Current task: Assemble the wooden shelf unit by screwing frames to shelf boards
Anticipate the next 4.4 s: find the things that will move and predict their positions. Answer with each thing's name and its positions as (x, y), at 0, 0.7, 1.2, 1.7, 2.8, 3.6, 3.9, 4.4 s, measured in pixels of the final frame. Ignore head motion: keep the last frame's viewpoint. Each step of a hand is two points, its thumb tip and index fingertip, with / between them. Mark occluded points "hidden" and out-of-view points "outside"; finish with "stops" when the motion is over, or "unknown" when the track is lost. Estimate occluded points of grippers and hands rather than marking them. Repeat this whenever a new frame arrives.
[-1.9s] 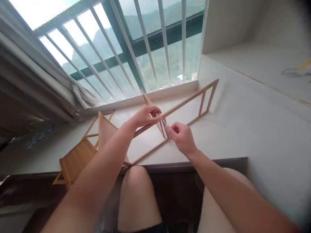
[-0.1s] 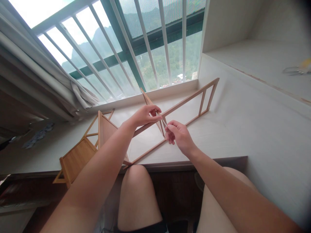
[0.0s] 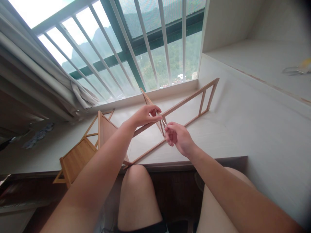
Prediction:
left hand: (162, 118)/(161, 114) (162, 118)/(161, 114) (162, 118)/(161, 114) (162, 118)/(161, 114) (158, 120)/(159, 114) (108, 231)/(114, 216) outside/(103, 223) outside/(100, 230)
right hand: (170, 126)/(167, 130) (170, 126)/(171, 128) (161, 140)/(164, 142) (161, 142)/(163, 144) (160, 145)/(164, 146) (160, 175)/(164, 175) (173, 180)/(178, 179) (167, 181)/(171, 179)

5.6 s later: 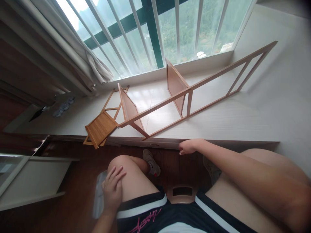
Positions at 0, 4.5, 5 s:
small metal hex key: hidden (181, 157) (198, 108)
left hand: (121, 181)/(126, 174) (164, 159)/(172, 158) (178, 148)/(185, 147)
right hand: (181, 155)/(184, 154) (185, 154)/(183, 157) (206, 107)/(205, 109)

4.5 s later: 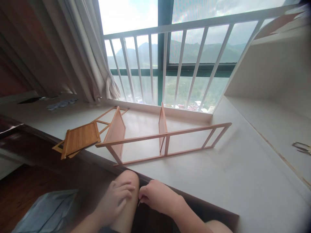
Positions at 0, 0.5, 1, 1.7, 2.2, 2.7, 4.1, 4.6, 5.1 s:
small metal hex key: (139, 203) (166, 154) (168, 146) (174, 142) (171, 145) (172, 144) stops
left hand: (123, 198)/(131, 200) (139, 190)/(147, 192) (173, 128)/(173, 125) (172, 130)/(167, 134) stops
right hand: (144, 200)/(141, 204) (172, 156)/(172, 158) (172, 147)/(174, 153) (178, 149)/(174, 150) (174, 150)/(171, 151) (175, 149)/(172, 150) (174, 147)/(175, 157) (173, 147)/(173, 155) (173, 147)/(173, 154)

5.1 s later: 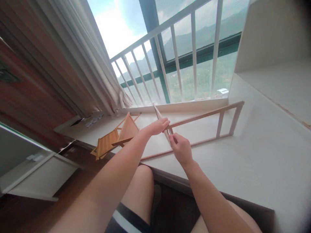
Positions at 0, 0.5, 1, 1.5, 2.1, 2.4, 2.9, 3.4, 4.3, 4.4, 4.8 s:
left hand: (170, 122)/(166, 128) (170, 122)/(166, 128) (170, 122)/(167, 128) (171, 122)/(167, 128) (174, 127)/(168, 128) stops
right hand: (171, 137)/(173, 144) (171, 136)/(173, 144) (170, 135)/(172, 144) (173, 133)/(173, 139) (174, 131)/(171, 140) (171, 135)/(172, 143) (175, 134)/(172, 142) (173, 136)/(171, 138) (170, 149)/(171, 149) (171, 160)/(172, 158) (170, 171)/(169, 166)

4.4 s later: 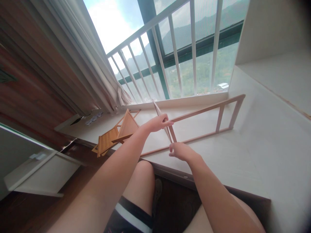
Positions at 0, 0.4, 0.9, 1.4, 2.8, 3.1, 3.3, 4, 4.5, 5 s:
small metal hex key: hidden hidden hidden hidden hidden hidden hidden (160, 166) (163, 157) (167, 130)
left hand: (173, 123)/(167, 123) (173, 124)/(167, 124) (172, 124)/(168, 120) (148, 174)/(151, 172) unknown
right hand: (171, 155)/(172, 153) (170, 166)/(169, 161) (173, 165)/(172, 159) (168, 180)/(170, 178) unknown

